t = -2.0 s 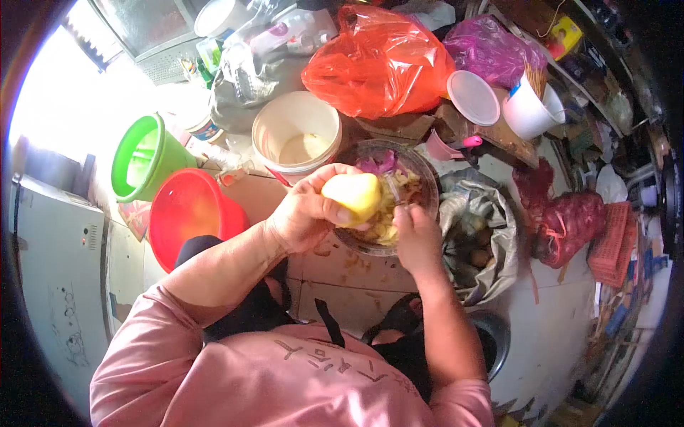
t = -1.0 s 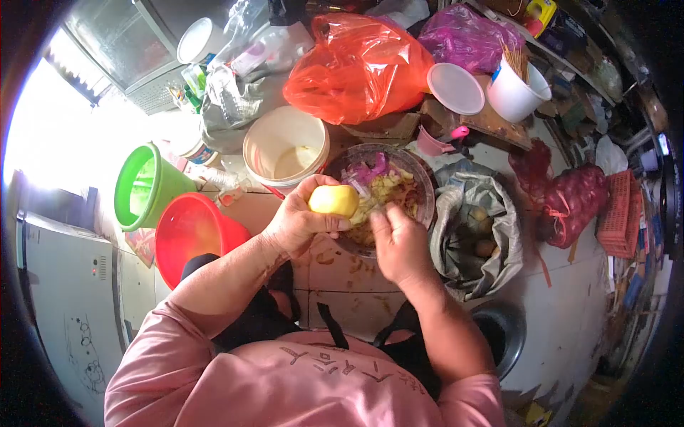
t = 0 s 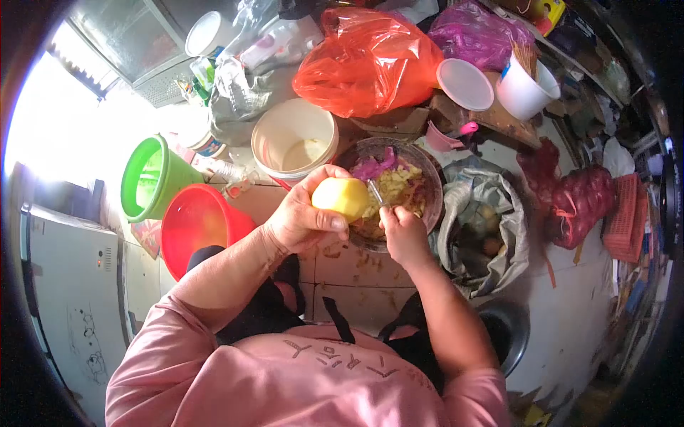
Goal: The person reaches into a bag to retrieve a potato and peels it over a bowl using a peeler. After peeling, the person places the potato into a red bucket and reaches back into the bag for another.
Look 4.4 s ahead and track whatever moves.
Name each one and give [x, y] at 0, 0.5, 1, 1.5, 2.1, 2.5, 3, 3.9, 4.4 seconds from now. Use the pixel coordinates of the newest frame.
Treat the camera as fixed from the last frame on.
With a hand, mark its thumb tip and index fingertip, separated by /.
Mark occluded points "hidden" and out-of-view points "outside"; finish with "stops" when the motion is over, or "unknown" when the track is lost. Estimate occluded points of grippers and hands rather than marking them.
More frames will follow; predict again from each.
peeled yellow potato: [341, 197] [197, 198] hidden hidden hidden hidden hidden hidden hidden
large yellow potato: hidden hidden hidden hidden hidden hidden [471, 230] [341, 212] [357, 211]
metal vegetable peeler: [376, 195] [360, 229] [436, 211] [487, 256] [475, 219] [478, 219] [484, 221] [370, 215] [393, 200]
left hand: [343, 223]/[349, 176] [207, 209]/[195, 186] [204, 243]/[198, 225] [338, 250]/[352, 216] [365, 222]/[363, 210] [360, 224]/[359, 212] [374, 246]/[374, 222] [351, 255]/[357, 175] [371, 251]/[373, 193]
right hand: [384, 207]/[385, 220] [368, 253]/[378, 252] [441, 243]/[449, 244] [483, 272]/[484, 275] [466, 221]/[475, 216] [457, 216]/[463, 218] [463, 243]/[477, 231] [388, 244]/[386, 229] [396, 219]/[398, 210]

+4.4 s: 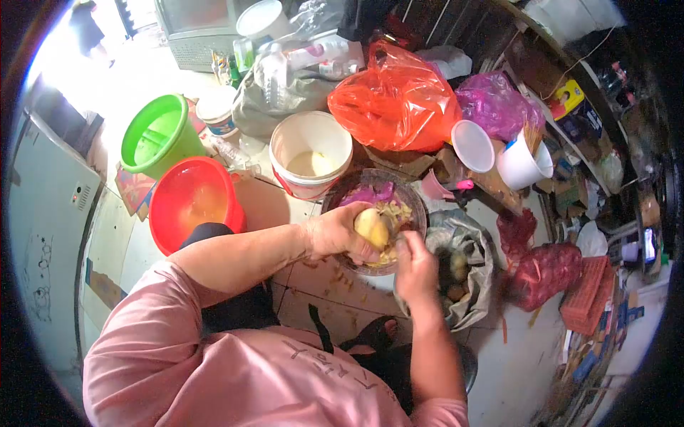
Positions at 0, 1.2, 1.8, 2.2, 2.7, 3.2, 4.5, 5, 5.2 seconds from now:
large yellow potato: [371, 227] [365, 225] [364, 218] [363, 209] [369, 224] [368, 237] [361, 223] [364, 239] [359, 224]
metal vegetable peeler: [400, 226] [392, 228] [383, 226] [393, 226] [404, 215] [414, 224] [396, 218] [396, 234] [395, 224]
left hand: [378, 262]/[385, 216] [372, 253]/[372, 214] [369, 246]/[371, 208] [370, 235]/[370, 191] [370, 259]/[381, 202] [364, 270]/[383, 218] [366, 242]/[366, 208] [364, 264]/[374, 224] [361, 249]/[363, 212]
right hand: [399, 242]/[401, 236] [394, 240]/[394, 235] [391, 244]/[392, 238] [394, 237]/[393, 234] [408, 232]/[404, 235] [419, 234]/[415, 240] [402, 232]/[400, 237] [399, 242]/[401, 246] [400, 240]/[398, 243]

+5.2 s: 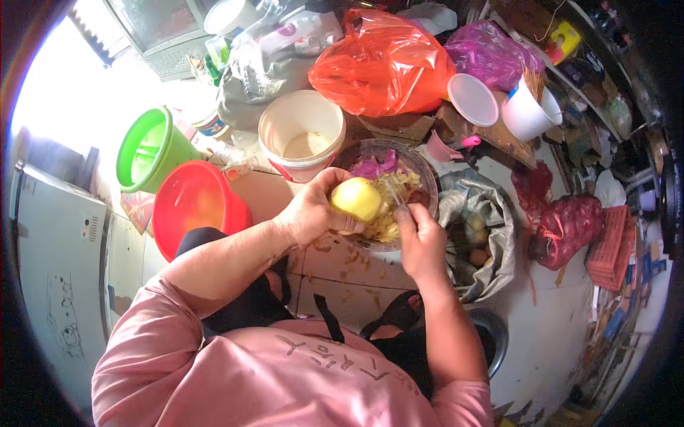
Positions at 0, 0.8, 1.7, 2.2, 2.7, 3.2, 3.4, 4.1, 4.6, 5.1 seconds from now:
large yellow potato: [355, 201] [360, 219] [358, 206] [362, 219] [357, 190] [363, 215] [359, 195] [356, 199] [360, 215] [357, 210]
metal vegetable peeler: [395, 194] [387, 206] [397, 194] [384, 193] [365, 205] [413, 197] [404, 195] [394, 191] [388, 195] [370, 206]
left hand: [360, 228]/[357, 186] [361, 247]/[364, 198] [360, 222]/[366, 173] [367, 252]/[379, 198] [367, 217]/[367, 173] [366, 239]/[377, 198] [361, 216]/[372, 181] [358, 232]/[366, 179] [353, 251]/[372, 197] [352, 240]/[361, 190]
right hand: [403, 211]/[402, 214] [399, 218]/[403, 222] [402, 209]/[404, 216] [400, 216]/[402, 223] [377, 226]/[381, 224] [414, 206]/[415, 215] [408, 207]/[409, 215] [400, 207]/[403, 215] [399, 212]/[403, 219] [380, 220]/[385, 223]

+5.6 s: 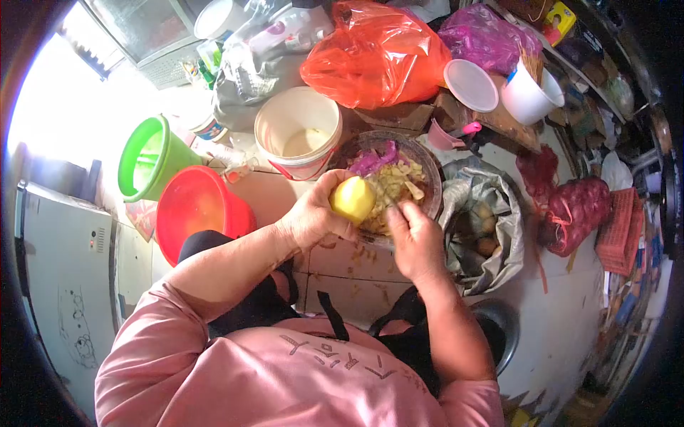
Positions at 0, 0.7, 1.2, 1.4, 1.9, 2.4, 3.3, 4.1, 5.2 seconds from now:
large yellow potato: [353, 200] [354, 189] [352, 196] [352, 191] [357, 211] [358, 216] [348, 188] [357, 208] [350, 197]
metal vegetable peeler: [385, 194] [359, 202] [391, 186] [358, 202] [415, 179] [408, 188] [378, 191] [390, 189] [371, 194]
left hand: [351, 239]/[358, 186] [357, 219]/[364, 171] [362, 228]/[365, 178] [362, 218]/[361, 172] [362, 248]/[371, 188] [359, 254]/[373, 193] [357, 203]/[361, 171] [362, 227]/[368, 187] [360, 201]/[361, 182]
right hand: [391, 208]/[396, 215] [376, 219]/[383, 223] [402, 202]/[403, 208] [376, 221]/[382, 222] [424, 195]/[424, 205] [414, 198]/[417, 205] [389, 210]/[395, 213] [399, 207]/[403, 214] [385, 213]/[392, 216]

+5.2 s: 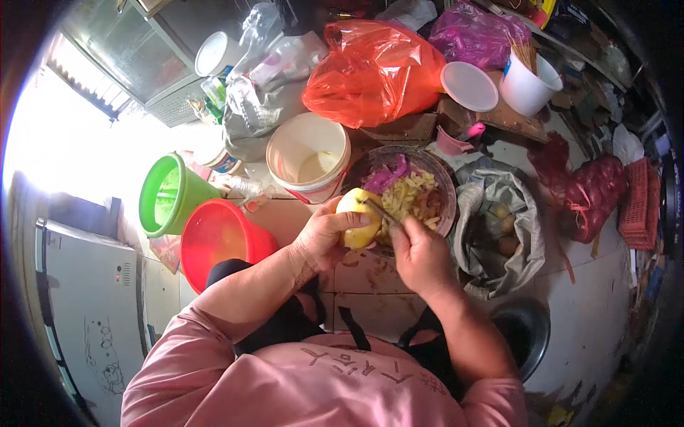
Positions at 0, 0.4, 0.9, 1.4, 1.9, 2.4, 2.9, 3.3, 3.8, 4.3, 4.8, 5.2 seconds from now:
large yellow potato: [359, 217] [365, 232] [360, 213] [361, 214] [362, 218] [364, 220] [365, 222] [359, 222] [366, 210] [367, 226] [370, 228] [364, 219]
metal vegetable peeler: [379, 211] [379, 211] [379, 211] [380, 211] [394, 204] [412, 202] [393, 210] [404, 199] [369, 223] [430, 196] [428, 198] [377, 216]
left hand: [369, 219]/[369, 201] [371, 242]/[376, 209] [374, 238]/[364, 198] [371, 238]/[363, 201] [372, 250]/[366, 203] [368, 253]/[370, 201] [371, 242]/[372, 201] [348, 228]/[373, 200] [374, 240]/[374, 198] [374, 255]/[376, 211] [376, 262]/[379, 207] [364, 236]/[374, 206]
right hand: [394, 228]/[402, 230] [417, 208]/[422, 215] [395, 226]/[401, 229] [395, 229]/[403, 234] [406, 218]/[410, 227] [419, 215]/[425, 227] [405, 228]/[409, 231] [414, 214]/[419, 225] [387, 236]/[396, 239] [435, 209]/[437, 222] [429, 208]/[433, 220] [392, 230]/[400, 235]

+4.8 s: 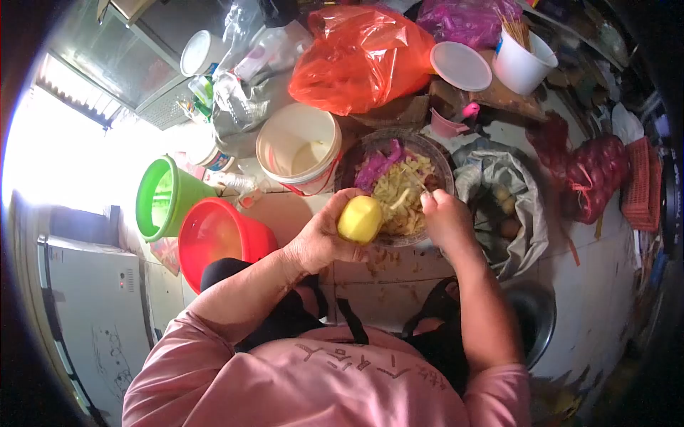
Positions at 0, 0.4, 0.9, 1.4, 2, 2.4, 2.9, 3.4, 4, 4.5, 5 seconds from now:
metal vegetable peeler: [421, 184] [366, 205] [382, 179] [391, 187] [386, 196] [364, 202] [363, 209] [372, 203] [383, 193] [402, 185] [381, 198]
left hand: [368, 254]/[368, 195] [353, 228]/[364, 195] [352, 229]/[373, 198] [368, 210]/[371, 183] [366, 234]/[371, 197] [369, 229]/[363, 198] [367, 240]/[363, 206] [364, 237]/[355, 205] [367, 234]/[353, 200] [356, 230]/[362, 187] [368, 237]/[361, 199]
right hand: [423, 194]/[428, 207] [383, 219]/[393, 224] [391, 197]/[390, 196] [397, 203]/[379, 214] [399, 204]/[407, 211] [380, 219]/[388, 222] [379, 222]/[390, 226] [384, 218]/[393, 222] [395, 209]/[405, 216] [411, 200]/[415, 211] [395, 215]/[400, 219]

